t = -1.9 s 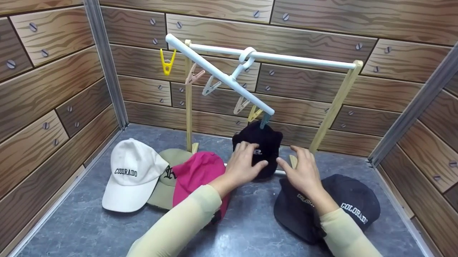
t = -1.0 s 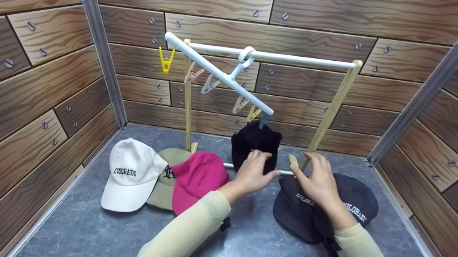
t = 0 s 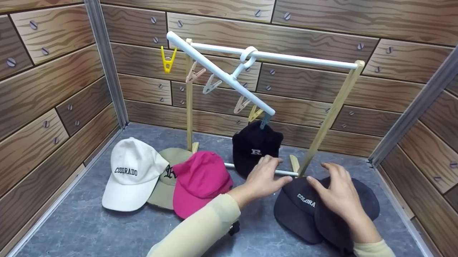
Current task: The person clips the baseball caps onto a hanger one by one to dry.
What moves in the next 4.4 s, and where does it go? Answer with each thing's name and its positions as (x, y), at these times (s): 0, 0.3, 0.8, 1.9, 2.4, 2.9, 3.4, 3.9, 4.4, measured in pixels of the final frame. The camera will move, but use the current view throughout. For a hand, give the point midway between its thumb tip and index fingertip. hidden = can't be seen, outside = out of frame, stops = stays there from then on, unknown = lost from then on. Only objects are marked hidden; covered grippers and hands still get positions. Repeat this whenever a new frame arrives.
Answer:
left hand: (291, 171) (294, 174) (303, 179) (316, 185) (325, 189) (330, 194) (332, 199) stops
right hand: (320, 173) (325, 174) (334, 176) (347, 179) (352, 180) (357, 183) (361, 187) (362, 191) (361, 192)

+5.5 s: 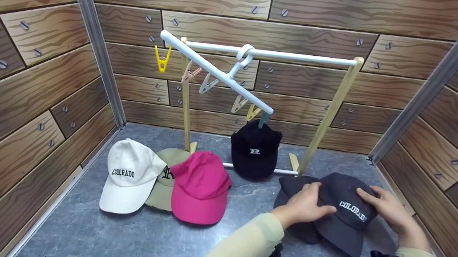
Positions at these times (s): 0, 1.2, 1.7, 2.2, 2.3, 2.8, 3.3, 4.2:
dark gray COLORADO baseball cap: (344, 211) (340, 212) (339, 212) (339, 218) (339, 219) (339, 219) (337, 219) (323, 218)
left hand: (331, 197) (326, 183) (331, 184) (335, 191) (335, 193) (337, 195) (335, 194) (326, 192)
right hand: (359, 193) (355, 191) (354, 192) (351, 195) (350, 195) (350, 196) (348, 195) (335, 193)

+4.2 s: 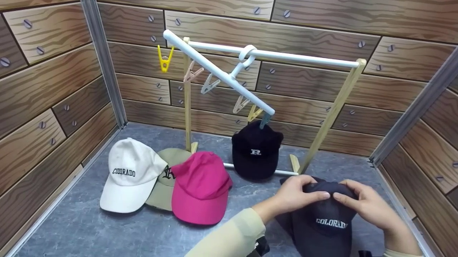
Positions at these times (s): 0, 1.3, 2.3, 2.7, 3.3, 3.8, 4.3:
dark gray COLORADO baseball cap: (324, 219) (307, 219) (290, 217) (284, 216) (276, 214) (270, 210) (265, 207)
left hand: (327, 194) (310, 191) (294, 190) (288, 188) (279, 184) (273, 181) (268, 178)
right hand: (336, 195) (323, 196) (314, 197) (309, 196) (300, 192) (294, 188) (288, 184)

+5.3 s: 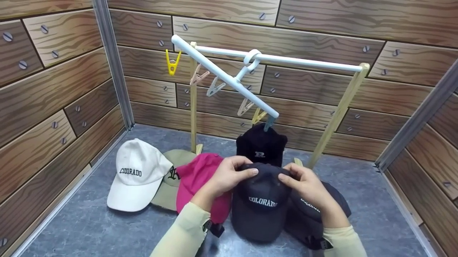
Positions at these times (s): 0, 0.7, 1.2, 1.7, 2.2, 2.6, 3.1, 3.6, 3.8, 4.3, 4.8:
dark gray COLORADO baseball cap: (260, 202) (257, 193) (253, 186) (251, 180) (251, 176) (251, 172) (250, 167) (250, 163) stops
left hand: (263, 173) (262, 164) (258, 158) (256, 152) (254, 148) (253, 143) (253, 138) stops
right hand: (285, 180) (282, 171) (278, 165) (277, 159) (274, 154) (273, 149) (273, 144) (272, 141) (272, 140) (270, 140) (267, 134)

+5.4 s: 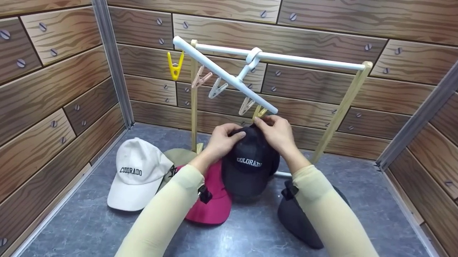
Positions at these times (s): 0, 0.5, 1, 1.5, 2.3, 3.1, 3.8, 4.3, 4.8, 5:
pale blue hanger with clips: (230, 79) (231, 79) (232, 80) (234, 81) (238, 80) (242, 79) (244, 77) stops

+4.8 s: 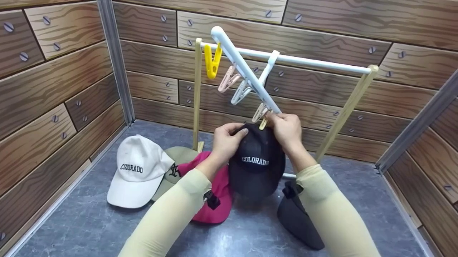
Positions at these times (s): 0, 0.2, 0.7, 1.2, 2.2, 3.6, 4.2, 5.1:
left hand: (254, 132) (254, 132) (256, 133) (256, 135) (253, 137) (247, 143) (249, 149) (252, 156)
right hand: (274, 125) (274, 125) (273, 125) (272, 125) (271, 133) (277, 139) (280, 145) (286, 153)

